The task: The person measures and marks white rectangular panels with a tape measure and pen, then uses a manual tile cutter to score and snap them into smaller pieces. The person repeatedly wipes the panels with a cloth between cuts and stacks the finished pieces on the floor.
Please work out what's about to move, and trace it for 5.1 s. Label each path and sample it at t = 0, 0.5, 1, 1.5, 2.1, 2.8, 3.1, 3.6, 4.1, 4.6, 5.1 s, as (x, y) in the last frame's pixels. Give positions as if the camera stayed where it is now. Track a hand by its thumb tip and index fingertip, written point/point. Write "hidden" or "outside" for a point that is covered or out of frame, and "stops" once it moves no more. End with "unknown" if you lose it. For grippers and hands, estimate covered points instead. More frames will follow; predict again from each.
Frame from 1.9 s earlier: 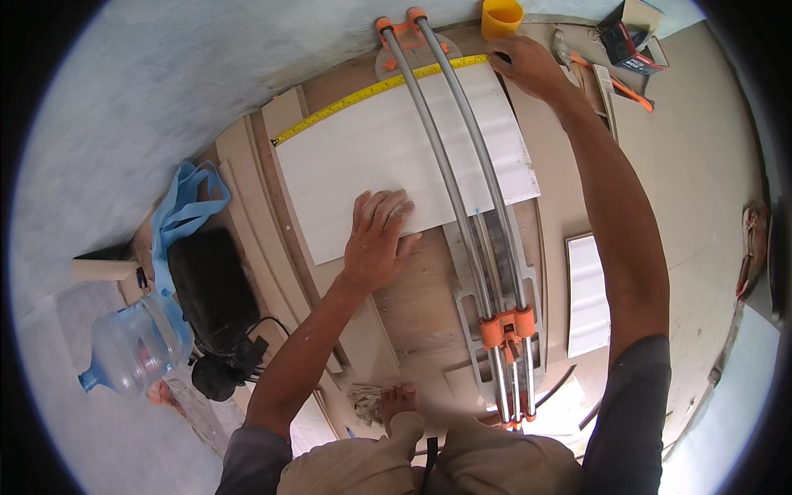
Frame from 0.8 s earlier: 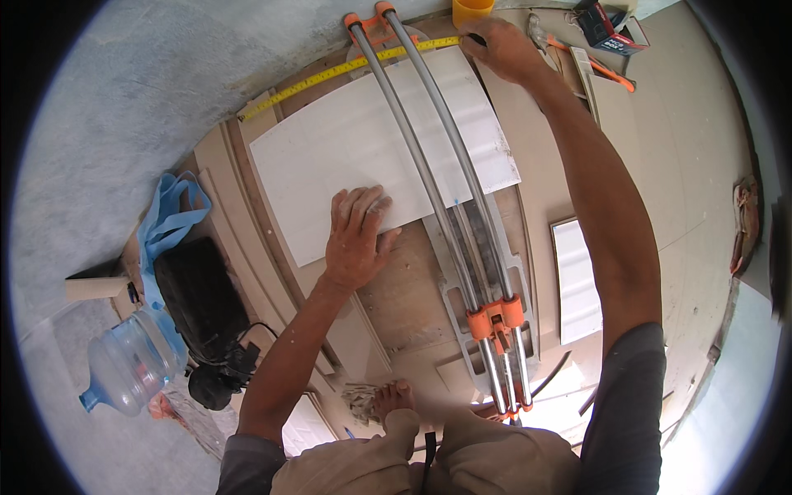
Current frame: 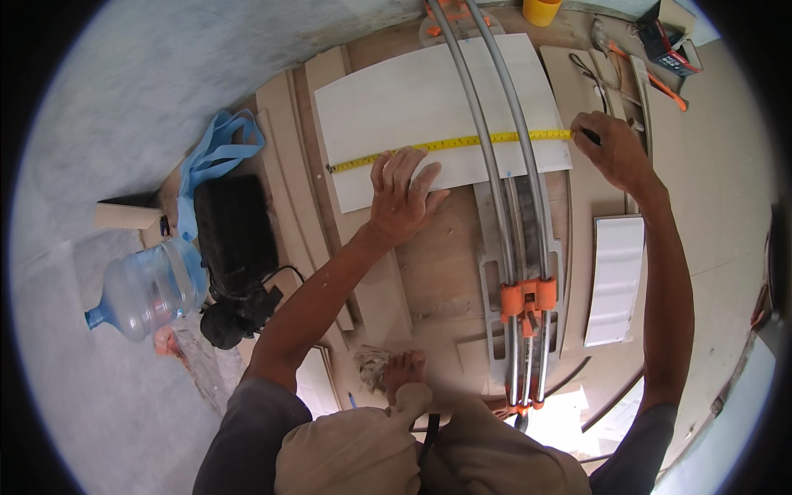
yellow tape measure: (588, 135) (586, 157) (584, 163) (585, 164) (640, 207) (691, 268) (690, 266) (684, 277) stops
tile cutter's orange sliding carriage with lever: (528, 304) (528, 304) (528, 304) (528, 304) (528, 304) (528, 304) (528, 304) (528, 304) (534, 305) (523, 262) (507, 167)
left hand: (444, 192)/(436, 165) (443, 189)/(432, 151) (441, 188)/(435, 156) (434, 185)/(423, 153) (415, 150)/(379, 107) (441, 197)/(428, 127) (435, 189)/(432, 124) (442, 190)/(441, 125) (444, 190)/(443, 125) stops
right hand: (581, 133)/(581, 132) (580, 156)/(581, 154) (578, 162)/(580, 158) (577, 167)/(580, 166) (627, 210)/(634, 202) (685, 252)/(693, 261) (683, 250)/(697, 259) (547, 436)/(562, 425) (512, 424)/(526, 420) (527, 413)/(538, 411) (543, 348)/(550, 328)

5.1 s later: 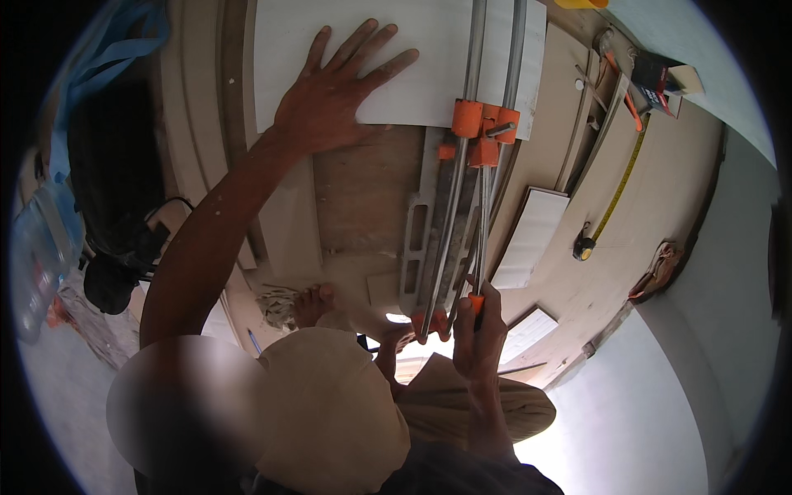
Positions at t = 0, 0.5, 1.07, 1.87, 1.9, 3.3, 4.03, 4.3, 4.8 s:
tile cutter's orange sliding carriage with lever: (485, 129) (500, 100) (491, 145) (510, 134) (508, 133) (497, 126) (491, 127) (486, 89) (491, 5)
right hand: (469, 299)/(473, 278) (472, 274)/(484, 254) (465, 290)/(460, 287) (477, 284)/(484, 277) (476, 283)/(484, 276) (476, 279)/(473, 272) (471, 276)/(467, 265) (457, 255)/(466, 257) (464, 155)/(475, 171)

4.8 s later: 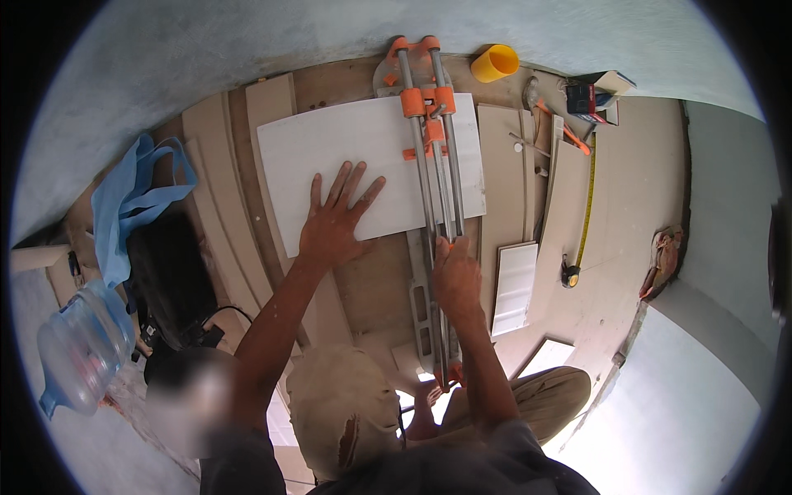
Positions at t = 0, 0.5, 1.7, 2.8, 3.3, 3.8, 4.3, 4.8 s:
tile cutter's orange sliding carriage with lever: (429, 109) (429, 106) (419, 67) (422, 64) (420, 65) (435, 146) (450, 273) (450, 273)
right hand: (439, 241)/(452, 249) (445, 256)/(464, 231) (451, 200)/(459, 189) (438, 194)/(449, 201) (432, 188)/(441, 198) (453, 275)/(458, 281) (468, 323)/(467, 320) (466, 189)/(465, 198)

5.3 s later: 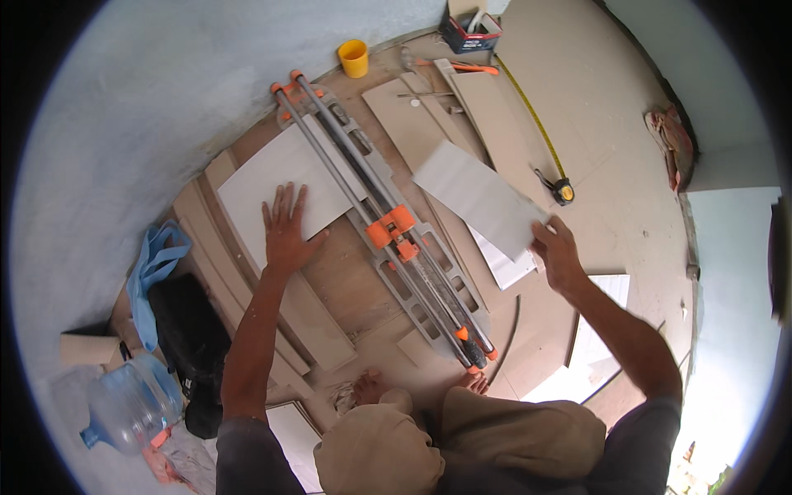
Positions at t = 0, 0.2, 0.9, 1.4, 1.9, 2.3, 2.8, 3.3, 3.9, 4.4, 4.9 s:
large white tile: (290, 188) (283, 191) (281, 190) (239, 228) (276, 232) (314, 227) (556, 292) (616, 345) (590, 350) (564, 374) (510, 415)
narrow white tile offcut: (480, 198) (490, 236) (496, 241) stops
left hand: (324, 233)/(302, 186) (313, 236)/(286, 213) (283, 224)/(289, 221) (239, 278)/(238, 268) (273, 328)/(264, 301) (310, 324)/(297, 293) (468, 347)/(463, 320) (378, 341)/(379, 329) (305, 368)/(305, 355) (265, 444)/(261, 446) (364, 421)/(348, 406)
right hand: (535, 223)/(532, 223) (538, 266)/(532, 263) (534, 283)/(533, 287) (491, 297)/(482, 294) (386, 320)/(387, 318) (464, 329)/(434, 311) (571, 335)/(545, 340) (600, 362)/(593, 350) (601, 342)/(592, 332) (608, 320)/(602, 318) (636, 301)/(644, 298)

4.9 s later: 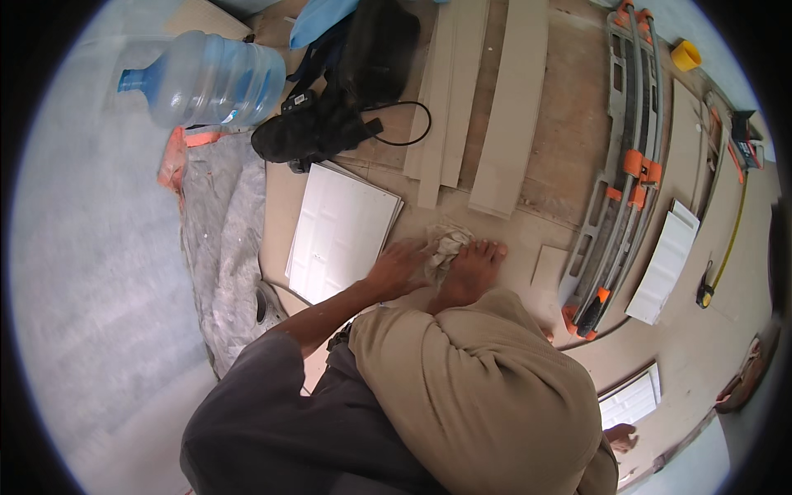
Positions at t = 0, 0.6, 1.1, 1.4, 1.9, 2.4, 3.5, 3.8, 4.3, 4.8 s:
crumpled beige cloth: (444, 250) (360, 268) (323, 247) (335, 248) (344, 239) (330, 261) (358, 252) (319, 226) (331, 254) (308, 250)
left hand: (426, 276)/(431, 250) (342, 254)/(353, 246) (334, 233)/(310, 219) (367, 266)/(344, 241) (344, 237)/(333, 218) (325, 259)/(310, 235) (374, 278)/(369, 275) (339, 248)/(335, 246) (341, 265)/(336, 266) (305, 245)/(313, 251)
right hand: (641, 425)/(642, 430) (705, 344)/(714, 342) (714, 318)/(723, 310) (715, 295)/(724, 282) (692, 278)/(694, 265) (663, 284)/(663, 273) (628, 285)/(626, 277) (634, 286)/(633, 279) (641, 294)/(640, 285) (637, 295)/(634, 288)

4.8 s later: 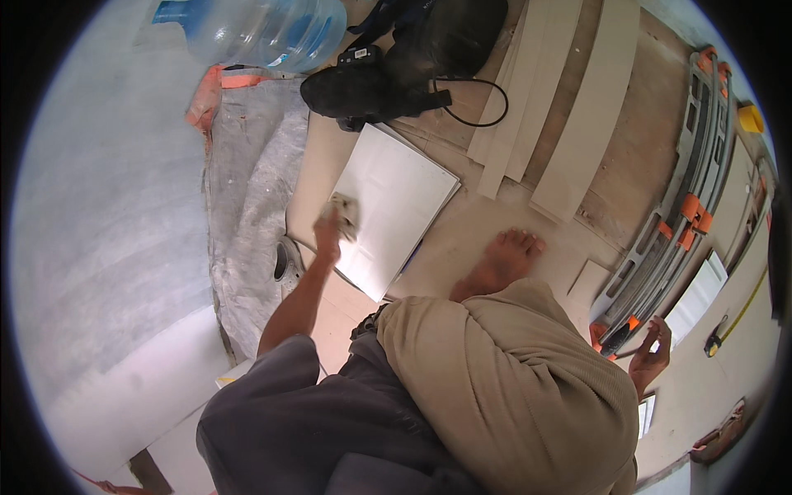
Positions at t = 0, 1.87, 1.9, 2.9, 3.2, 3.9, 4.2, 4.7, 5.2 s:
crumpled beige cloth: (343, 215) (384, 242) (395, 263) (376, 252) (369, 217) (358, 316) stops
white rectangular tile: (387, 208) (387, 208) (387, 208) (387, 208) (387, 208) (387, 208) (383, 211) (371, 224) (370, 222)
left hand: (337, 208)/(345, 216) (377, 262)/(385, 238) (378, 272)/(391, 250) (368, 263)/(364, 232) (366, 228)/(356, 202) (402, 189)/(402, 159) (410, 169)/(413, 147) (403, 182)/(402, 163) (362, 145)/(344, 153)
right hand: (658, 328)/(657, 320) (656, 331)/(657, 322) (655, 330)/(656, 320) (653, 331)/(654, 323) (651, 326)/(653, 319) (645, 321)/(647, 313) (640, 324)/(641, 317) (637, 325)/(636, 316) (637, 318)/(636, 311)

